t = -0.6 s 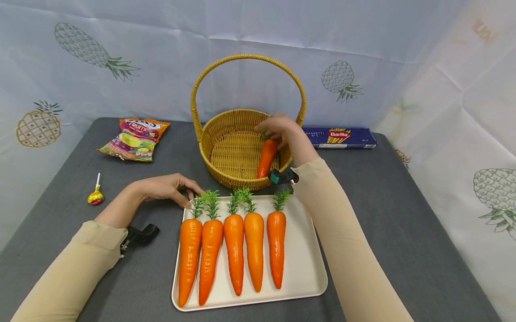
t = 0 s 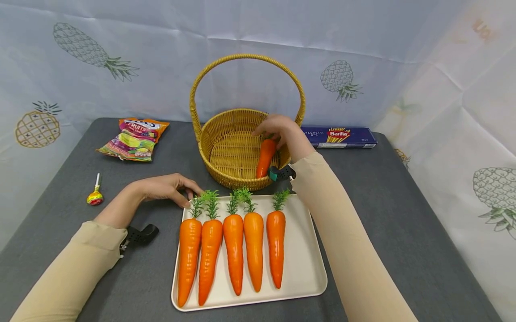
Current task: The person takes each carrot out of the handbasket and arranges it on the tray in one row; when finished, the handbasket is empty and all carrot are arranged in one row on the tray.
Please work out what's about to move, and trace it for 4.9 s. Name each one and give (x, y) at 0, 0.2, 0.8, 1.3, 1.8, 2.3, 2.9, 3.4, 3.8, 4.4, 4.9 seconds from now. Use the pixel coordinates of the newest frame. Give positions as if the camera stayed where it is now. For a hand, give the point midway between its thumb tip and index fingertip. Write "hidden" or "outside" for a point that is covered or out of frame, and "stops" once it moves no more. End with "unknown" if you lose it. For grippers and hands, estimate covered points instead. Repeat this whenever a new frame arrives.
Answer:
orange carrot with green top: (266, 157) (266, 157) (263, 156) (261, 156) (261, 156) (259, 156) (259, 156) (257, 153) (253, 139) (267, 165) (283, 186)
right hand: (256, 128) (259, 128) (258, 137) (254, 138) (253, 144) (252, 143) (251, 143) (249, 138) (246, 117) (259, 139) (275, 162)

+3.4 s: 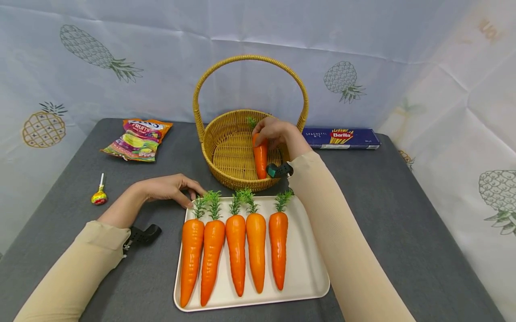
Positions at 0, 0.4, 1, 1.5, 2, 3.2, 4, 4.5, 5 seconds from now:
orange carrot with green top: (260, 154) (256, 139) (269, 165) (285, 187) (295, 203) (301, 230) (296, 242) stops
right hand: (252, 139) (249, 118) (261, 141) (277, 164) (289, 178) (295, 209) (292, 219) (290, 221) (295, 221)

